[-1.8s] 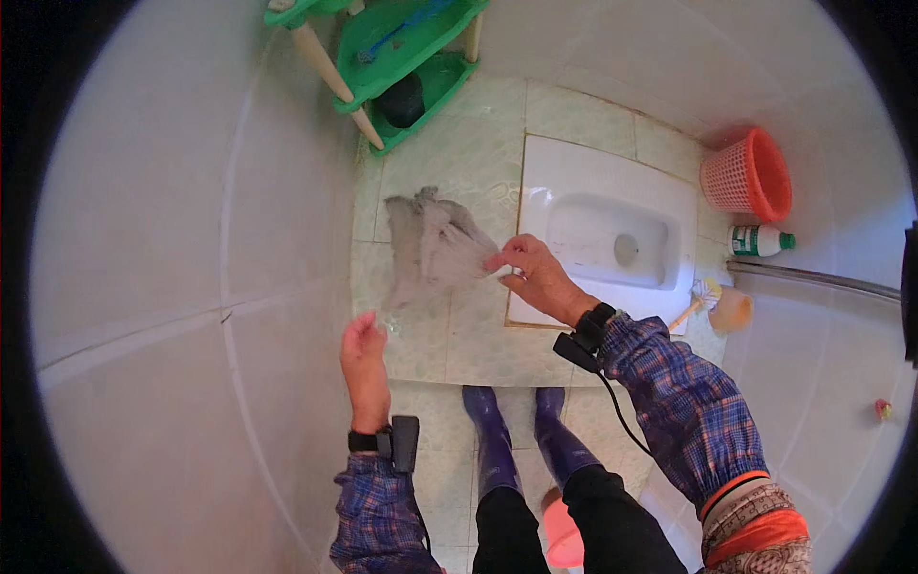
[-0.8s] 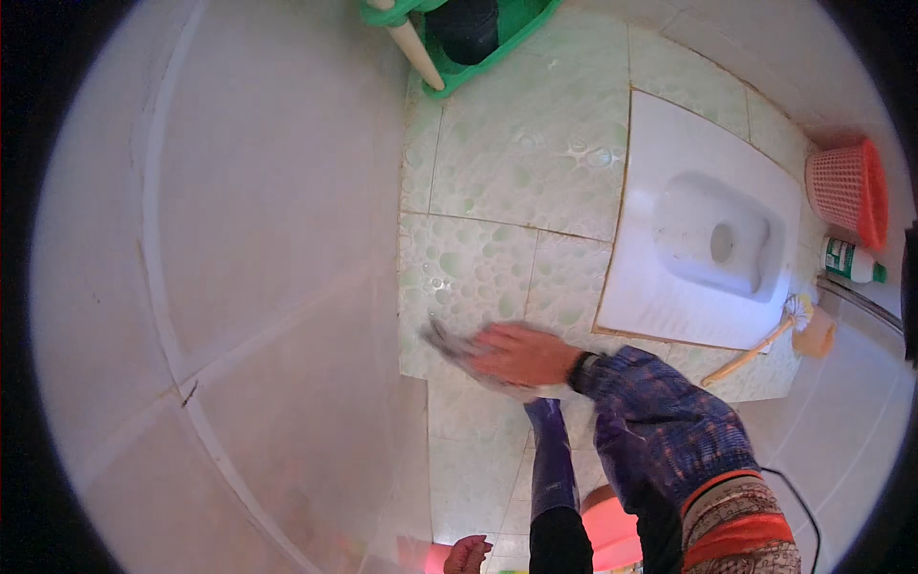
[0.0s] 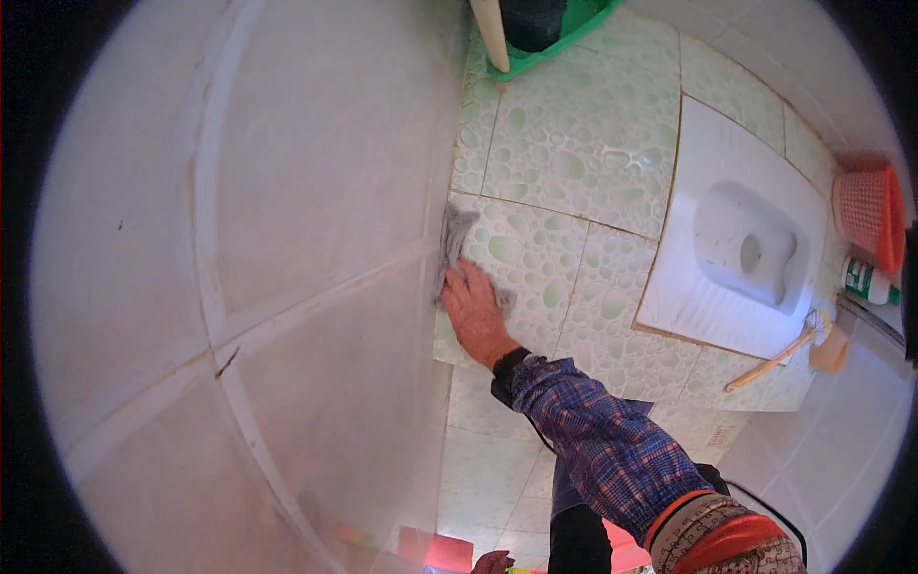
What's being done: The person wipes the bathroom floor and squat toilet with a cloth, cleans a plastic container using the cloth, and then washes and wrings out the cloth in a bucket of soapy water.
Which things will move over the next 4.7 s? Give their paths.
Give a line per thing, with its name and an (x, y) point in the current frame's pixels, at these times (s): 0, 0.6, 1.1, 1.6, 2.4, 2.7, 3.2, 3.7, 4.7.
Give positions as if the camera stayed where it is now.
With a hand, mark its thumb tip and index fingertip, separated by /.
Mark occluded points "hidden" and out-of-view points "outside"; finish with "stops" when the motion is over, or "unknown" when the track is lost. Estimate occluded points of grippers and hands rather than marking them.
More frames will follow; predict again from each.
grey cleaning cloth: (462, 260) (685, 256) (624, 337) (577, 290) (626, 131) (562, 332) (735, 414) (769, 390) (813, 363)
yellow toilet brush: (780, 357) (780, 357) (780, 357) (780, 357) (780, 357) (780, 357) (780, 357) (778, 353) (646, 310)
left hand: (499, 562)/(504, 556) (474, 549)/(479, 541) (477, 545)/(483, 540) (478, 546)/(483, 543) (469, 543)/(475, 539) (462, 526)/(469, 520) (663, 423)/(658, 419) (717, 376)/(723, 360) (584, 372)/(579, 361)
right hand: (451, 295)/(448, 277) (694, 278)/(688, 264) (637, 358)/(629, 344) (596, 306)/(589, 288) (621, 160)/(620, 146) (568, 360)/(563, 355) (735, 430)/(742, 415) (755, 396)/(761, 387) (807, 374)/(816, 362)

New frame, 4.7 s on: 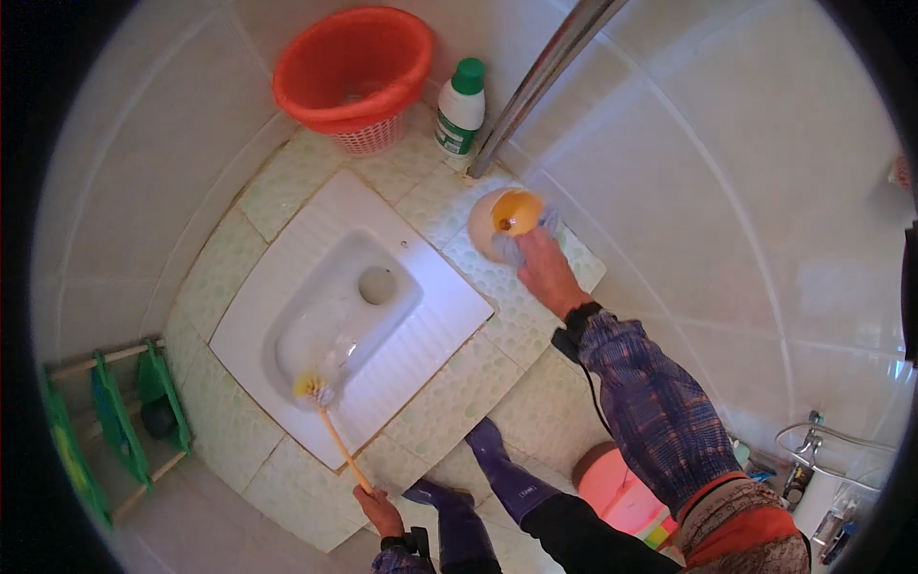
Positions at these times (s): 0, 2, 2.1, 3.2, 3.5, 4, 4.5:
grey cleaning cloth: (514, 244) (374, 385) (368, 406) (401, 500) (342, 557) (390, 522) (416, 532)
yellow toilet brush: (337, 435) (287, 479) stops
orange plastic brush holder: (505, 222) (332, 437) (333, 440) (380, 562) outside (356, 568) outside
left hand: (372, 484)/(366, 481) (320, 409)/(309, 418) (321, 409)/(312, 421) (301, 526)/(323, 547) (300, 532)/(320, 550) (305, 528)/(317, 556) (298, 540)/(308, 567)
right hand: (523, 259)/(516, 239) (370, 391)/(355, 328) (370, 405)/(356, 336) (382, 484)/(362, 475) (367, 566)/(335, 531) (403, 521)/(396, 485) (412, 527)/(408, 492)

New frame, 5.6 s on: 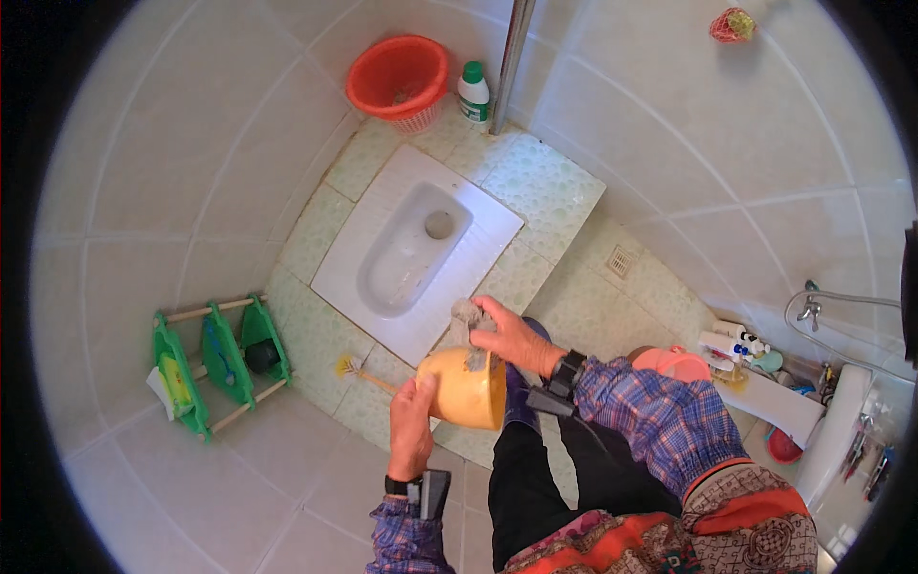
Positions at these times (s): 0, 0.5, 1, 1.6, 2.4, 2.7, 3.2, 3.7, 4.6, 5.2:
grey cleaning cloth: (468, 320) (453, 353) (457, 359) (463, 309) (448, 336) (437, 319) (493, 323) (475, 358) (435, 315) (488, 326)
orange plastic brush holder: (463, 387) (485, 392) (451, 368) (465, 367) (454, 376) (414, 327) (422, 338) (420, 351) (450, 378) (421, 351)
left hand: (428, 370)/(440, 370) (461, 372)/(467, 367) (429, 358)/(445, 354) (450, 355)/(462, 363) (440, 356)/(453, 359) (397, 330)/(413, 322) (375, 352)/(397, 327) (369, 362)/(389, 340) (382, 364)/(404, 345) (383, 362)/(396, 341)
right hand: (473, 333)/(471, 299) (470, 358)/(464, 331) (465, 371)/(458, 357) (466, 310)/(467, 303) (453, 343)/(452, 332) (442, 340)/(434, 324) (491, 328)/(485, 312) (486, 354)/(472, 346) (436, 324)/(419, 304) (487, 325)/(492, 289)

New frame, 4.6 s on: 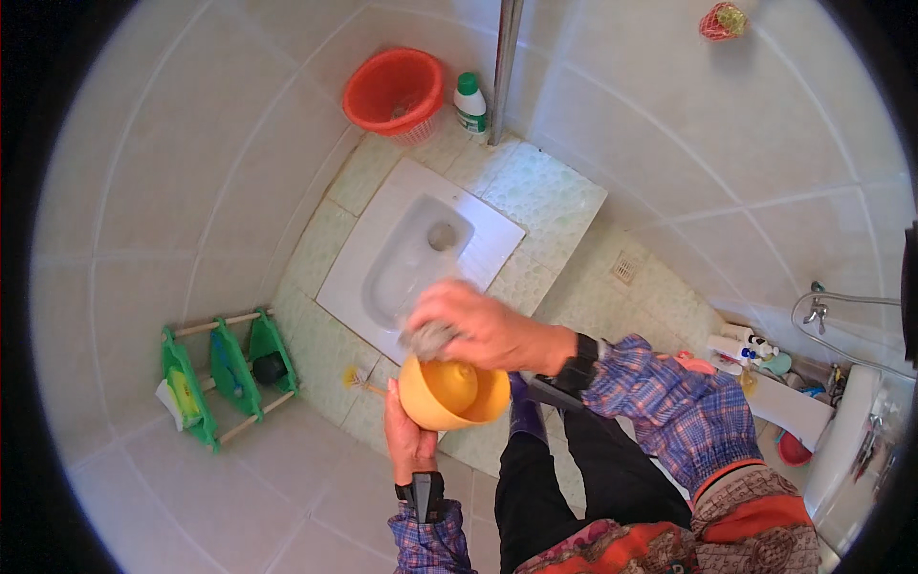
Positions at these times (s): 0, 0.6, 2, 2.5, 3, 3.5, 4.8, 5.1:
grey cleaning cloth: (433, 330) (491, 337) (479, 332) (509, 339) (512, 348) (501, 366) (543, 333) (547, 202)
orange plastic brush holder: (453, 389) (425, 363) (464, 387) (504, 398) (514, 408) (476, 380) (468, 375) (475, 364)
left hand: (385, 376)/(408, 357) (387, 374)/(400, 352) (436, 381)/(446, 355) (503, 411)/(497, 392) (522, 420)/(513, 405) (501, 407)/(491, 395) (470, 377)/(431, 355) (477, 366)/(442, 348)
right hand: (434, 339)/(418, 319) (489, 337)/(494, 300) (461, 323)/(455, 317) (504, 345)/(499, 332) (504, 352)/(497, 343) (513, 365)/(487, 344) (531, 317)/(533, 301) (546, 214)/(543, 211)

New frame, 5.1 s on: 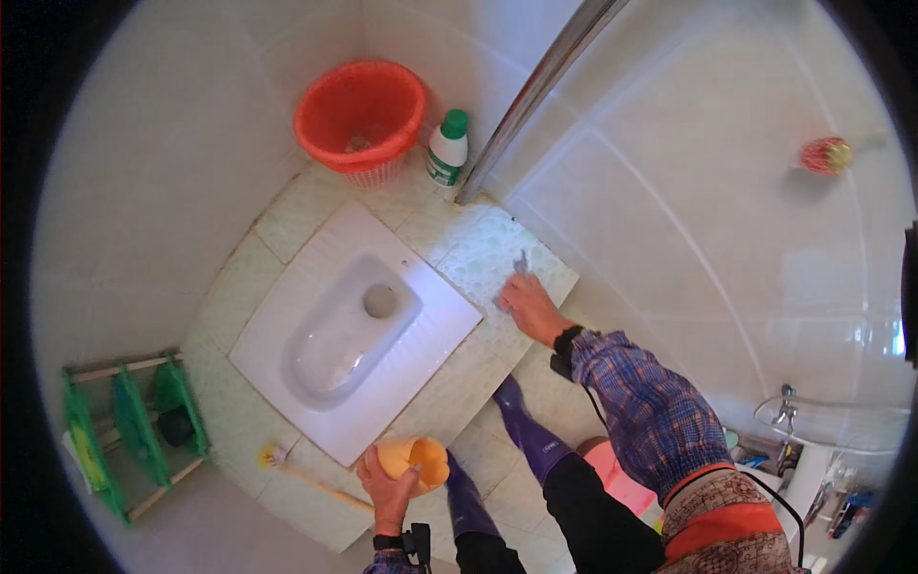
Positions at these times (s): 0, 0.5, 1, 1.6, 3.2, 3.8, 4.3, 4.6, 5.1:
grey cleaning cloth: (512, 287) (482, 212) (502, 308) (426, 309) hidden (438, 456) (405, 454) (423, 446) hidden
orange plastic brush holder: (412, 465) (432, 435) (433, 437) (402, 440) (412, 453) (406, 453) (406, 470) (416, 468) (420, 475)
left hand: (415, 468)/(372, 443) (438, 445)/(392, 424) (433, 445)/(394, 432) (388, 446)/(366, 441) (368, 451)/(384, 456) (365, 459)/(385, 467) (361, 462)/(379, 460) (367, 465)/(386, 460) (370, 471)/(393, 468)
right hand: (510, 301)/(507, 297) (491, 219)/(488, 210) (501, 327)/(495, 305) (436, 321)/(420, 314) (417, 461)/(402, 454) (414, 456)/(401, 448) (449, 460)/(419, 459) (447, 463)/(421, 452) (438, 480)/(429, 475)

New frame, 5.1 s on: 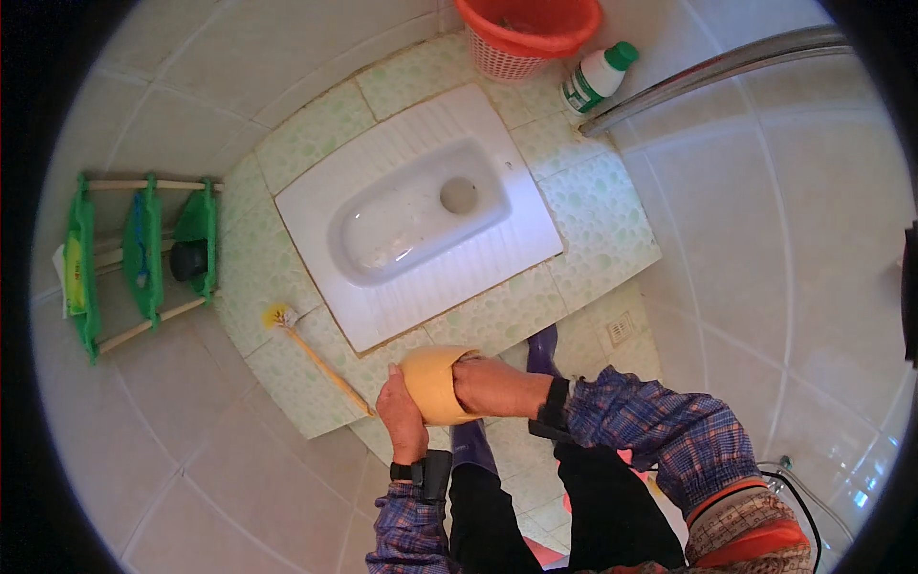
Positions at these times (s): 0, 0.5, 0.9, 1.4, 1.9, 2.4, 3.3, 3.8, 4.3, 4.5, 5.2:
grey cleaning cloth: hidden hidden hidden (469, 392) (464, 375) (459, 355) (465, 365) (462, 394) (459, 423) (457, 421) (476, 351)
orange plastic brush holder: (442, 385) (444, 392) (447, 390) (440, 380) (455, 402) (440, 380) (444, 388) (446, 395) (439, 398) (438, 392) (407, 394)
left hand: (392, 362)/(416, 367) (389, 366)/(410, 370) (398, 364)/(419, 372) (407, 387)/(421, 388) (411, 370)/(424, 381) (388, 359)/(410, 360) (395, 363)/(416, 368) (401, 375)/(419, 392) (389, 371)/(409, 388) (390, 364)/(408, 381) (357, 378)/(380, 373)
right hand: (461, 396)/(451, 388) (454, 404)/(445, 396) (445, 418)/(422, 397) (447, 394)/(425, 370) (464, 428)/(435, 412) (469, 401)/(448, 376) (454, 398)/(441, 386) (450, 416)/(432, 404) (446, 401)/(436, 408) (446, 406)/(433, 404) (492, 347)/(485, 321)

